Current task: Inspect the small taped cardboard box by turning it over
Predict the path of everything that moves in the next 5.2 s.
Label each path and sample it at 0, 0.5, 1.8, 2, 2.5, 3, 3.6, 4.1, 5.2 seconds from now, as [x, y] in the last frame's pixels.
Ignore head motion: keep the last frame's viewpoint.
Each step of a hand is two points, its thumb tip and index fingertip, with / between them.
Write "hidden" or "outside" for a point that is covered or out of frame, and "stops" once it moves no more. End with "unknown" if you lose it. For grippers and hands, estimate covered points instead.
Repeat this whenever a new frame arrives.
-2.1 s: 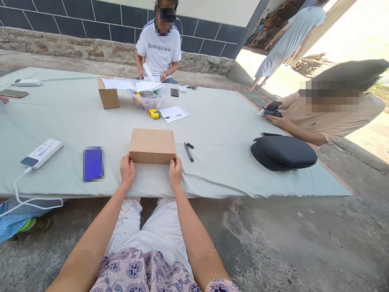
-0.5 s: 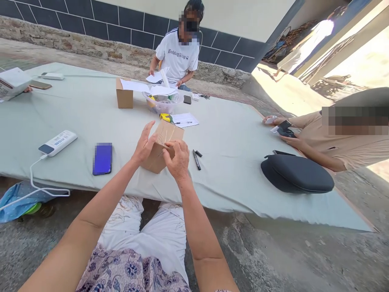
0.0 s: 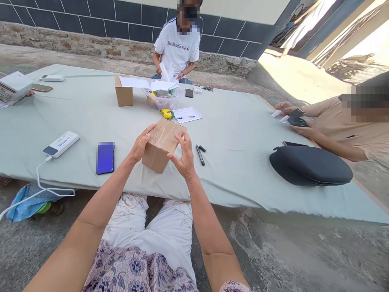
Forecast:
left hand: [149, 134]/[156, 125] [152, 127]/[158, 127] [143, 127]/[150, 131] [146, 143]/[149, 138] [149, 163]/[148, 154] [140, 158]/[140, 154] [140, 160]/[142, 153] [141, 160]/[144, 156] [152, 161]/[149, 148]
right hand: [166, 154]/[173, 136] [178, 146]/[185, 136] [178, 151]/[180, 143] [182, 147]/[181, 137] [174, 165]/[176, 157] [184, 170]/[186, 162] [181, 170]/[182, 163] [176, 170]/[179, 162] [180, 164]/[180, 155]

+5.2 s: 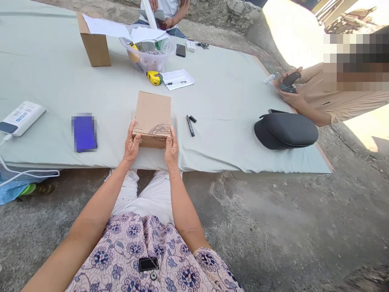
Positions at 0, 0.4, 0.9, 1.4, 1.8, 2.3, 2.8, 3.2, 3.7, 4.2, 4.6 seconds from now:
small taped cardboard box with scribbles: [153, 119] [153, 120] [152, 121] [152, 127] [152, 130] [151, 140] [152, 141] [151, 142] [152, 142] [152, 140] [134, 133]
left hand: [138, 135]/[135, 120] [137, 136]/[134, 121] [137, 136]/[132, 121] [129, 127]/[123, 108] [137, 128]/[127, 109] [136, 141]/[123, 120] [137, 142]/[125, 122] [136, 143]/[125, 122] [138, 145]/[126, 123] [137, 145]/[125, 124] [117, 139]/[101, 123]
right hand: [169, 136]/[169, 126] [170, 140]/[167, 129] [170, 140]/[167, 130] [177, 142]/[178, 121] [164, 140]/[172, 124] [164, 131]/[174, 132] [164, 133]/[174, 133] [167, 134]/[173, 133] [162, 136]/[174, 135] [168, 136]/[174, 134] [164, 148]/[171, 130]

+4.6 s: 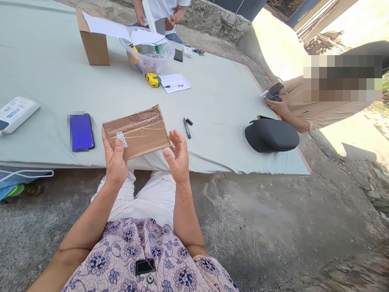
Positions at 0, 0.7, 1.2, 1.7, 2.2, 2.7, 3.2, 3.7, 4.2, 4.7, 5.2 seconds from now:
small taped cardboard box with scribbles: [136, 133] [154, 133] [154, 131] [153, 134] [155, 132] [161, 127] [149, 129] [142, 127] [143, 125] [138, 108] [139, 110]
black marker pen: [187, 128] [187, 128] [187, 128] [187, 128] [187, 128] [187, 128] [187, 128] [187, 128] [187, 128] [186, 126] [175, 133]
left hand: [120, 139]/[103, 122] [128, 121]/[128, 119] [136, 115]/[137, 121] [143, 108]/[140, 114] [150, 103]/[141, 111] [133, 140]/[126, 127] [125, 135]/[123, 121] [127, 140]/[117, 123] [134, 139]/[121, 121] [130, 125]/[118, 111] [131, 130]/[119, 116]
right hand: [166, 148]/[172, 132] [176, 131]/[175, 118] [178, 127]/[174, 116] [175, 127]/[170, 116] [177, 125]/[171, 113] [176, 139]/[179, 132] [166, 127]/[175, 116] [155, 132]/[165, 119] [154, 133]/[165, 118] [185, 131]/[185, 124] [168, 138]/[173, 131]

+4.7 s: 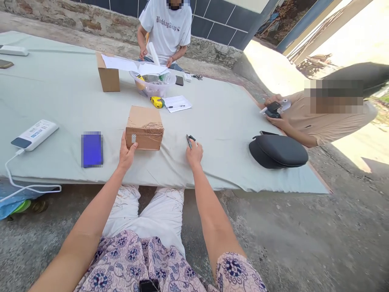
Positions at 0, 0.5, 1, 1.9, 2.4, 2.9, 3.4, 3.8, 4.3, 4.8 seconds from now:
black marker pen: [189, 143] [179, 150] [170, 156] [182, 149] stops
smartphone with blue-purple screen: [92, 150] [92, 150] [92, 150] [92, 150] [97, 146] [106, 149] [115, 153] [145, 152] [135, 153] [93, 152]
left hand: [137, 142]/[126, 129] [138, 146]/[127, 134] [138, 146]/[127, 134] [124, 156]/[112, 142] [90, 149]/[89, 152] unknown
right hand: [189, 147]/[188, 140] [172, 154]/[177, 148] [166, 155]/[166, 156] [178, 153]/[180, 148] [182, 152]/[183, 148] [185, 152]/[187, 148] [181, 157]/[179, 155] [145, 177]/[146, 166] [143, 182]/[145, 165] [171, 166]/[170, 162]

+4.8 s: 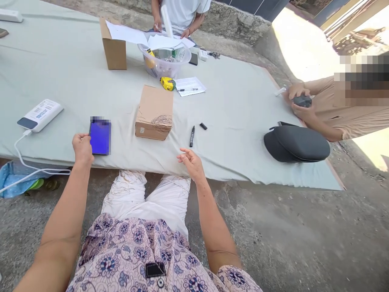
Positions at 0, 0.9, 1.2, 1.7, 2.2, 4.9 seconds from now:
small taped cardboard box with scribbles: [154, 113] [163, 119] [170, 128] [169, 128] [169, 129] [171, 131]
left hand: [89, 136]/[86, 136] [158, 132]/[144, 107] [166, 129]/[150, 101] [164, 122]/[154, 101] [165, 126]/[154, 104] [163, 128]/[154, 108]
right hand: [181, 154]/[179, 150] [171, 141]/[181, 127] [176, 139]/[190, 122] [174, 134]/[188, 119] [191, 127]/[201, 108] unknown

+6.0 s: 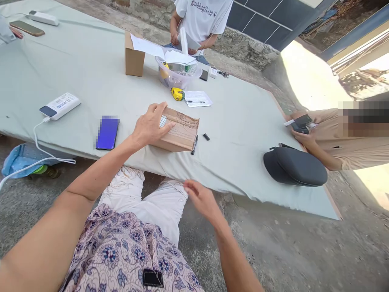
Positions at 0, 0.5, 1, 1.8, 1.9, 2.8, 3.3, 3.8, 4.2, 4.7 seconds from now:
small taped cardboard box with scribbles: [176, 130] [174, 113] [179, 106] [175, 96] [175, 96] [171, 103] [173, 124] [175, 123] stops
left hand: [172, 124]/[167, 107] [173, 108]/[167, 93] [170, 112]/[163, 107] [170, 115]/[165, 102] [171, 116]/[165, 102] [172, 116]/[163, 105] [158, 129]/[160, 115] [152, 116]/[150, 100] [160, 129]/[153, 122] [170, 128]/[150, 115]
right hand: [185, 189]/[182, 186] [197, 122]/[200, 114] [202, 106]/[196, 96] [179, 120]/[179, 110] [178, 119]/[179, 111] [177, 118]/[177, 113] [165, 145]/[170, 134] [176, 132]/[175, 126] [193, 131]/[196, 125] [174, 127]/[190, 130]

